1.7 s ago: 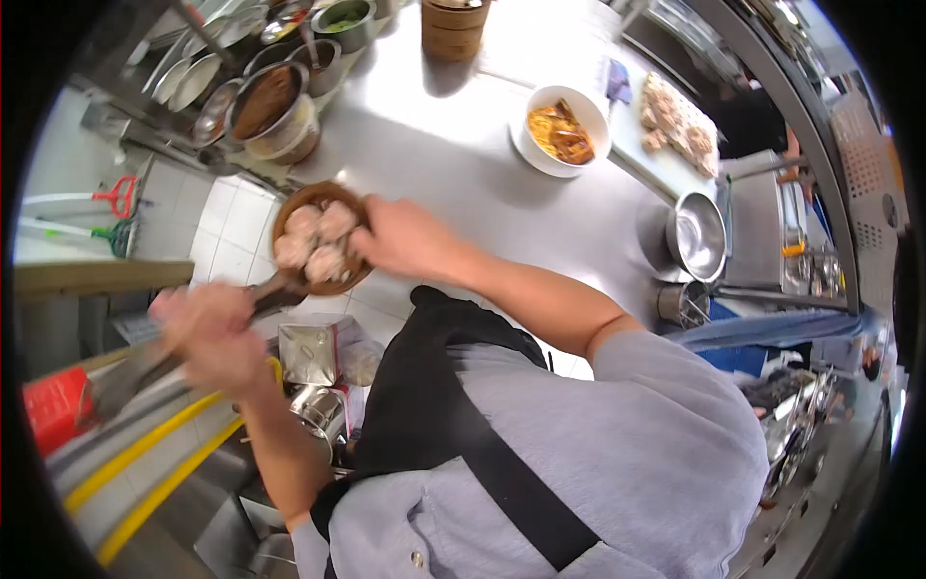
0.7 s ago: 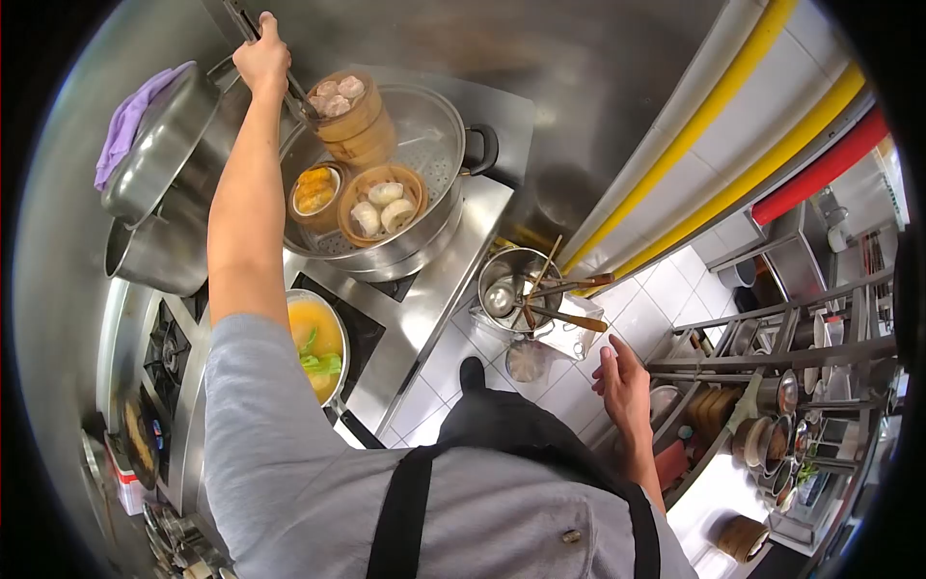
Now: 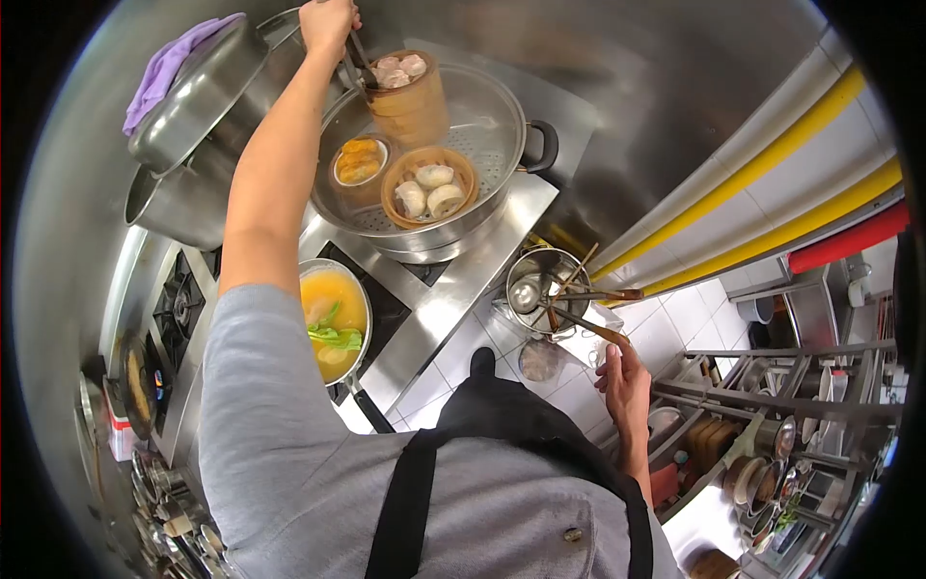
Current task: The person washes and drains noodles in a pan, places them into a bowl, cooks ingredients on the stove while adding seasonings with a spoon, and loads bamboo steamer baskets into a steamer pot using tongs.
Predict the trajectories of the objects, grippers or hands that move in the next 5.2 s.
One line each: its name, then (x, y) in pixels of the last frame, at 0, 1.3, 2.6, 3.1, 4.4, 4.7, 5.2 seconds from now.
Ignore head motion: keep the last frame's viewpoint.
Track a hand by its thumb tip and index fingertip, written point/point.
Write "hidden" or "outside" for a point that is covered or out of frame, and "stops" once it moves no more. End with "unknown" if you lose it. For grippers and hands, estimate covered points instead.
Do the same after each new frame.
metal tongs: (347, 46) (287, 129) (277, 122) (312, 134) (314, 140) (284, 112) (281, 122)
left hand: outside (290, 95)/(310, 124) (279, 86)/(286, 112) (322, 95)/(327, 138) (324, 97)/(330, 136) (283, 82)/(296, 104) (278, 85)/(293, 107)

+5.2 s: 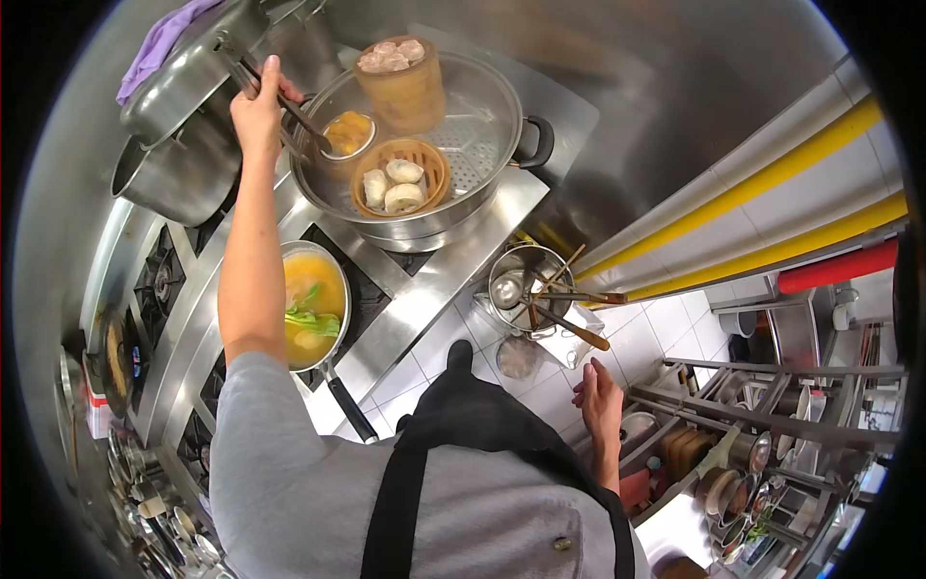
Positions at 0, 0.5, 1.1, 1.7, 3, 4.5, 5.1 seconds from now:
metal tongs: (272, 98) (692, 266) (730, 553) outside outside outside outside
bamboo basket of white dumplings: hidden outside outside outside (689, 565) (691, 575) (705, 576)
bamboo basket of white dumplings with carrot slice: hidden hidden outside outside (676, 558) stops
bamboo basket of three white dumplings: hidden hidden outside outside (667, 550) stops
left hand: (273, 60)/(287, 84) (756, 174)/(725, 205) (745, 552)/(732, 553) outside outside outside outside
right hand: (589, 367)/(591, 361) (630, 437)/(631, 429) outside outside outside/(680, 578) outside outside

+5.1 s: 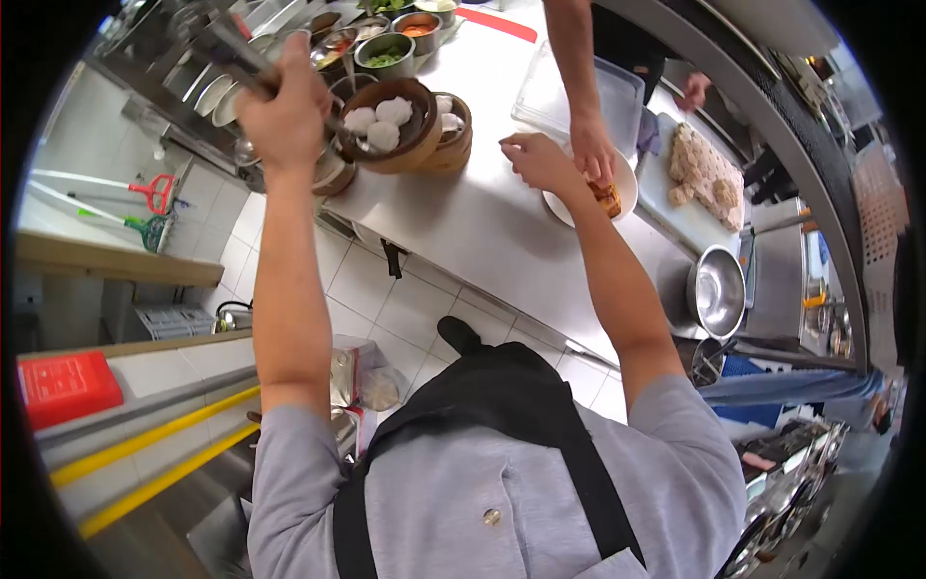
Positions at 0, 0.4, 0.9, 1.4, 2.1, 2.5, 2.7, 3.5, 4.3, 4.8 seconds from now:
metal tongs: (268, 84) (131, 489) outside outside outside outside outside (307, 111) (193, 288) outside
bamboo basket of white dumplings: (388, 123) (182, 404) outside outside outside outside outside hidden hidden outside
bamboo basket of white dumplings with carrot slice: (443, 124) (443, 124) (443, 124) (443, 124) (443, 124) (443, 124) (443, 124) (431, 124) (314, 226) outside
bamboo basket of three white dumplings: (446, 156) (446, 156) (446, 156) (446, 156) (446, 156) (446, 156) (446, 156) (446, 156) (435, 136) (424, 141)
left hand: (294, 43)/(304, 83) (86, 489)/(121, 498) unknown
right hand: (505, 150)/(502, 150) (476, 118)/(478, 113) (396, 141)/(407, 137) (260, 317)/(266, 294) (297, 295)/(305, 270) (338, 254)/(346, 233) (332, 261)/(341, 237) (522, 263)/(524, 257) (456, 127)/(467, 141) (444, 132)/(460, 145)

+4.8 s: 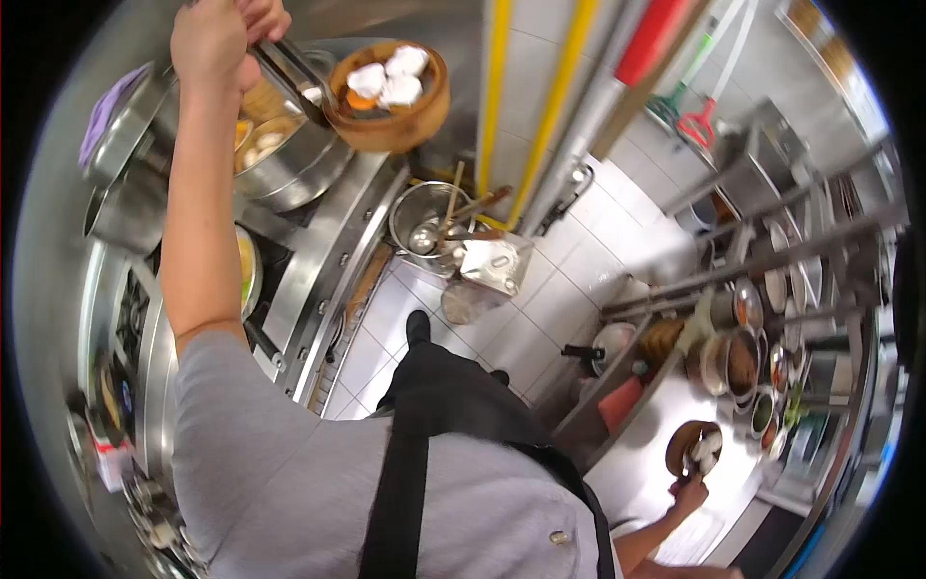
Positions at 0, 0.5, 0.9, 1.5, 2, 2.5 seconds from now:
metal tongs: (278, 65) (228, 62) (240, 64) (179, 51) (205, 52) (223, 55)
bamboo basket of white dumplings with carrot slice: (386, 93) (270, 78) (278, 79) (261, 80) stops
bamboo basket of three white dumplings: (696, 450) (640, 320) (573, 206) (330, 53) (292, 63) (300, 71)
left hand: outside/(231, 7) (224, 17)/(223, 38) (239, 22)/(232, 44) (147, 7)/(156, 19) (197, 1)/(192, 26) (217, 8)/(215, 29)
right hand: (699, 469)/(685, 476) (667, 352)/(656, 355) (613, 218)/(604, 228) (335, 30)/(347, 44) (297, 44)/(309, 54) (306, 56)/(320, 64)

